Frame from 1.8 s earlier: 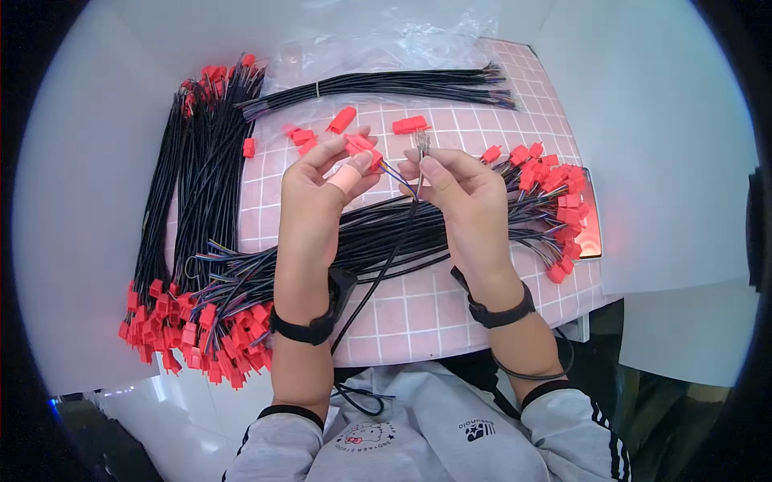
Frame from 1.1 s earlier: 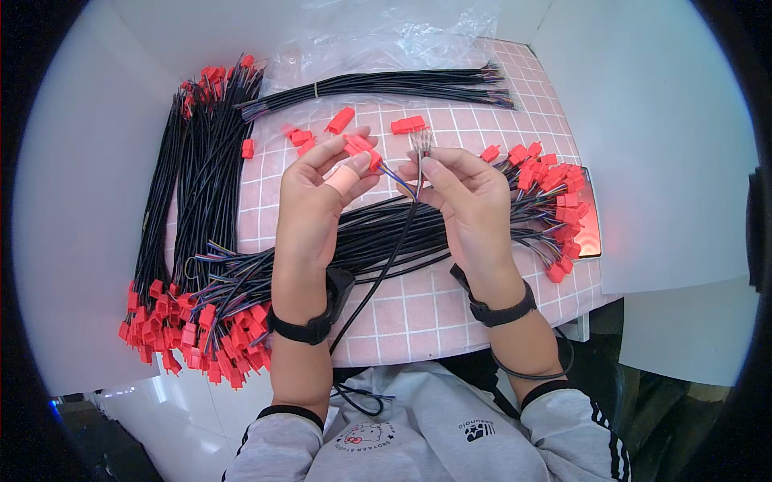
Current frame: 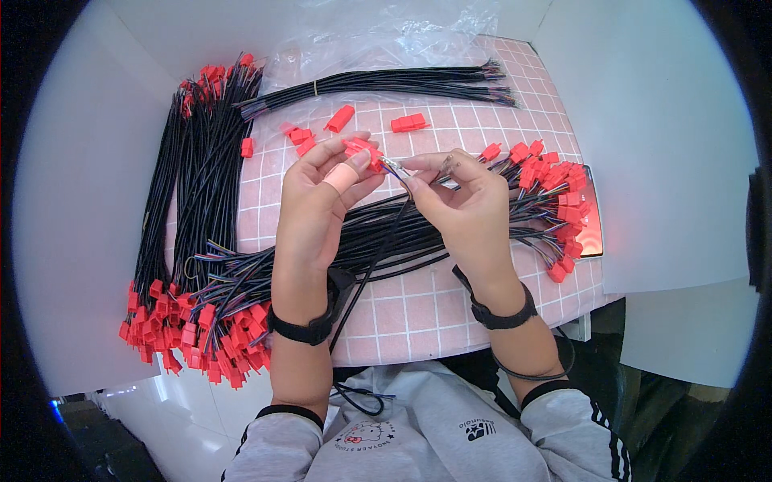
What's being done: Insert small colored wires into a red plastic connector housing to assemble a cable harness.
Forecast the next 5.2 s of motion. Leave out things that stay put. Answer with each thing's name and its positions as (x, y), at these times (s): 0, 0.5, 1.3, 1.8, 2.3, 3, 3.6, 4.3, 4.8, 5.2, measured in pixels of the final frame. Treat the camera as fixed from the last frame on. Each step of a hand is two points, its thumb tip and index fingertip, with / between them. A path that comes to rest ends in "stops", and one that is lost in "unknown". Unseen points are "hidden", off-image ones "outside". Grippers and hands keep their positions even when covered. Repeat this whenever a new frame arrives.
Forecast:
red connector housing: (363, 153) (363, 153) (368, 157) (370, 155) (378, 157) (377, 158) (382, 161) stops
black cable with colored wires: (362, 283) (360, 283) (372, 285) (371, 285) (372, 283) (381, 284) stops
left hand: (362, 155)/(363, 138) (358, 153)/(359, 137) (371, 156)/(367, 140) (374, 158)/(368, 140) (385, 171)/(374, 140) (386, 165)/(374, 142) (392, 170)/(378, 144) stops
right hand: (414, 182)/(409, 167) (418, 185)/(419, 168) (409, 181)/(414, 165) (416, 174)/(422, 173) (419, 174)/(420, 176) (415, 177)/(421, 168) (416, 177)/(425, 167) (415, 174)/(425, 172) stops

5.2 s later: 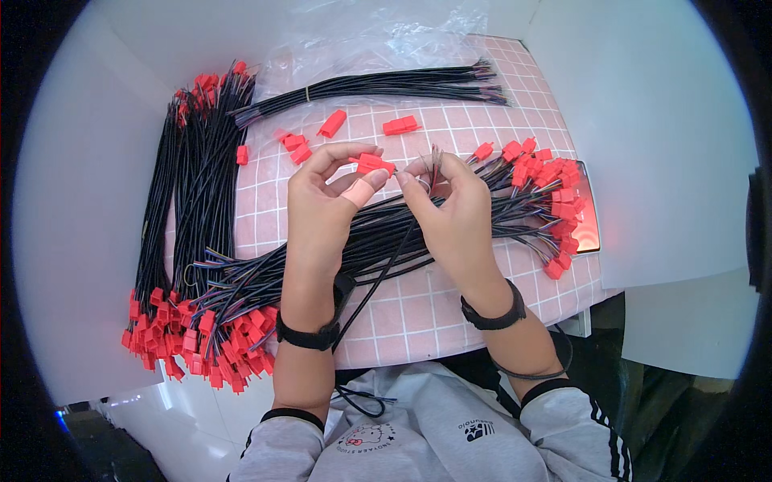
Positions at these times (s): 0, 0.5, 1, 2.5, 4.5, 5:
right hand: (407, 180)/(417, 176) (408, 181)/(417, 180) (408, 181)/(421, 174) (410, 181)/(419, 169) (425, 161)/(422, 156) (402, 182)/(407, 185)

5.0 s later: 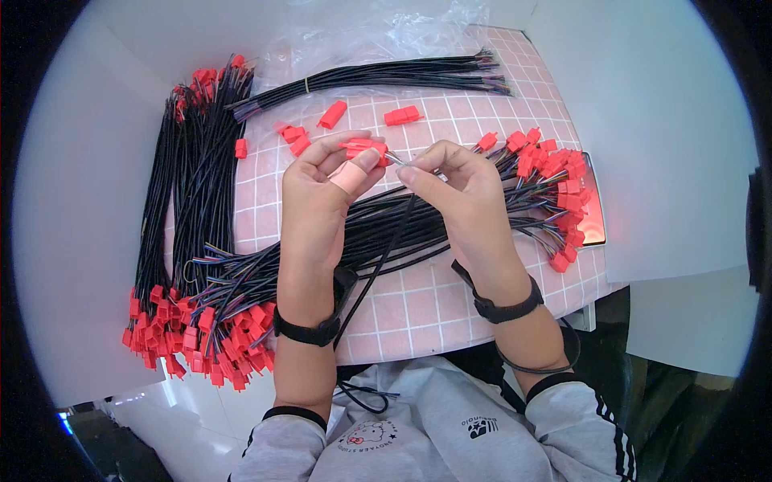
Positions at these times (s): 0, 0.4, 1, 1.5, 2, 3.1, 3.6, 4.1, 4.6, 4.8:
black cable with colored wires: (370, 280) (370, 281) (378, 280) (389, 280) (386, 280) (386, 281) (376, 280) (358, 278) (370, 281) (373, 281)
left hand: (373, 153)/(366, 135) (371, 153)/(369, 135) (383, 161)/(373, 139) (390, 164)/(378, 138) (379, 155)/(371, 136) (385, 163)/(375, 143) (361, 149)/(357, 128) (358, 151)/(365, 127) stops
right hand: (404, 172)/(410, 175) (406, 172)/(413, 182) (405, 173)/(414, 175) (410, 168)/(418, 169) (413, 168)/(413, 168) (413, 167)/(416, 164) (438, 145)/(438, 145) (422, 187)/(422, 185) (415, 176)/(417, 173) (418, 170)/(414, 176)

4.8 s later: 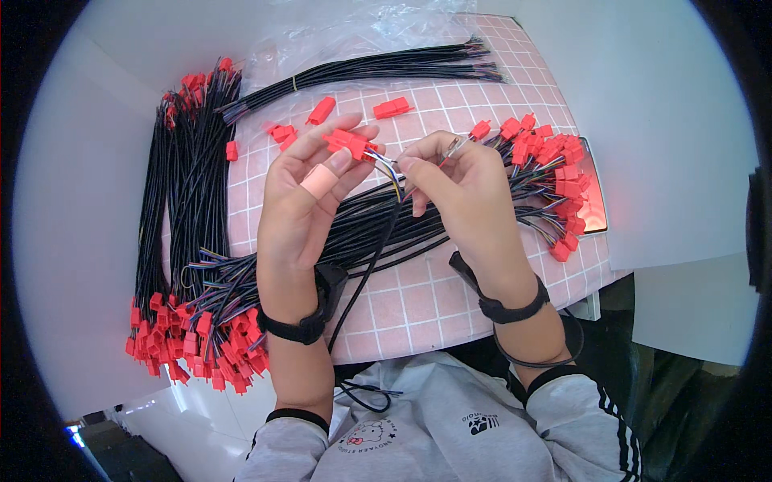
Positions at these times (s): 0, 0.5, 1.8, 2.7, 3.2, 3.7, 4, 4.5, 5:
left hand: (344, 151)/(352, 118) (343, 154)/(346, 112) (339, 161)/(349, 119) (348, 147)/(359, 128) (348, 148)/(352, 124) (349, 144)/(354, 121) (333, 140)/(339, 116) (334, 142)/(343, 112) (327, 149)/(337, 110)
right hand: (405, 162)/(402, 169) (402, 164)/(403, 167) (400, 184)/(400, 171) (395, 169)/(397, 163) (399, 162)/(400, 159) (397, 156)/(391, 152) (411, 145)/(397, 136) (423, 140)/(410, 128) (403, 168)/(390, 189)

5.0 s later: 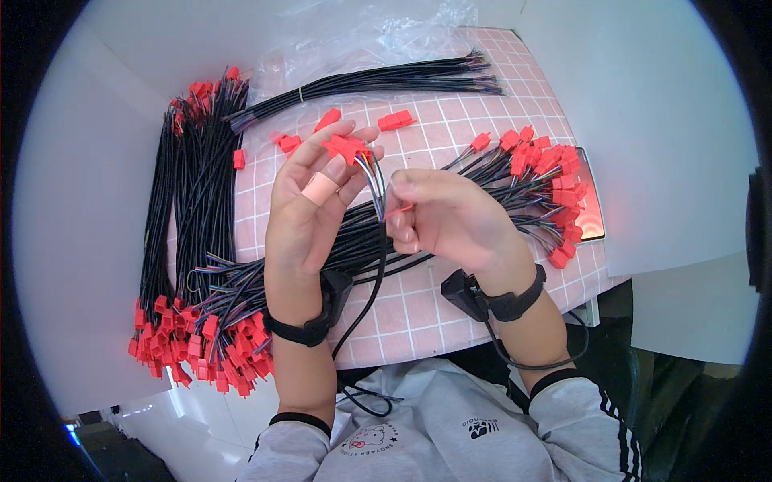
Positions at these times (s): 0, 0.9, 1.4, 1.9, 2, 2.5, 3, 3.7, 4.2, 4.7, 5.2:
red connector housing: (347, 148) (364, 157) (372, 165) (360, 159) (360, 159) (362, 158) (366, 159) (354, 150) (363, 157) (376, 167) (375, 167)
left hand: (337, 160)/(345, 123) (355, 162)/(365, 134) (376, 166)/(376, 146) (367, 164)/(365, 143) (362, 161)/(360, 139) (368, 164)/(363, 142) (372, 164)/(368, 141) (346, 157)/(355, 124) (354, 163)/(364, 134) (374, 175)/(376, 146) (371, 176)/(377, 147)
right hand: (407, 179)/(395, 199) (402, 201)/(408, 194) (407, 200)/(415, 197) (389, 184)/(382, 197) (393, 183)/(382, 196) (390, 182)/(374, 202) (383, 182)/(374, 207) (402, 169)/(404, 185) (399, 200)/(412, 198) (396, 195)/(403, 196) (386, 204)/(383, 230)

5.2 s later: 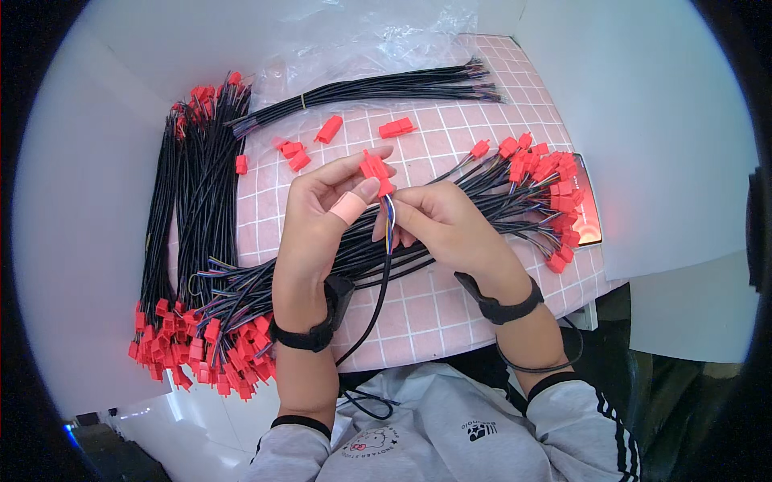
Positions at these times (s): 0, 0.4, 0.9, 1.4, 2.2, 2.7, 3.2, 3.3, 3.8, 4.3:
red connector housing: (378, 174) (374, 173) (424, 137) (615, 107) (537, 153) hidden hidden hidden hidden hidden
black cable with colored wires: (379, 307) (372, 308) (363, 316) (388, 180) (376, 228) hidden hidden hidden hidden hidden
black cable with colored wires: hidden hidden hidden hidden hidden hidden hidden hidden (344, 87) (441, 12)
left hand: (374, 182)/(380, 154) (371, 186)/(384, 147) (381, 195)/(383, 121) (228, 305)/(237, 256) (239, 273)/(247, 252) (349, 254)/(344, 200) (366, 118)/(362, 106) (372, 119)/(364, 105) (379, 128)/(369, 102) (372, 123)/(365, 103)
right hand: (389, 210)/(385, 235) (395, 191)/(372, 223) (405, 179)/(390, 216) (603, 95)/(583, 80) (514, 163)/(533, 151) (473, 94)/(483, 71) (427, 90)/(424, 88) (427, 87)/(424, 85) (421, 81)/(420, 77) outside

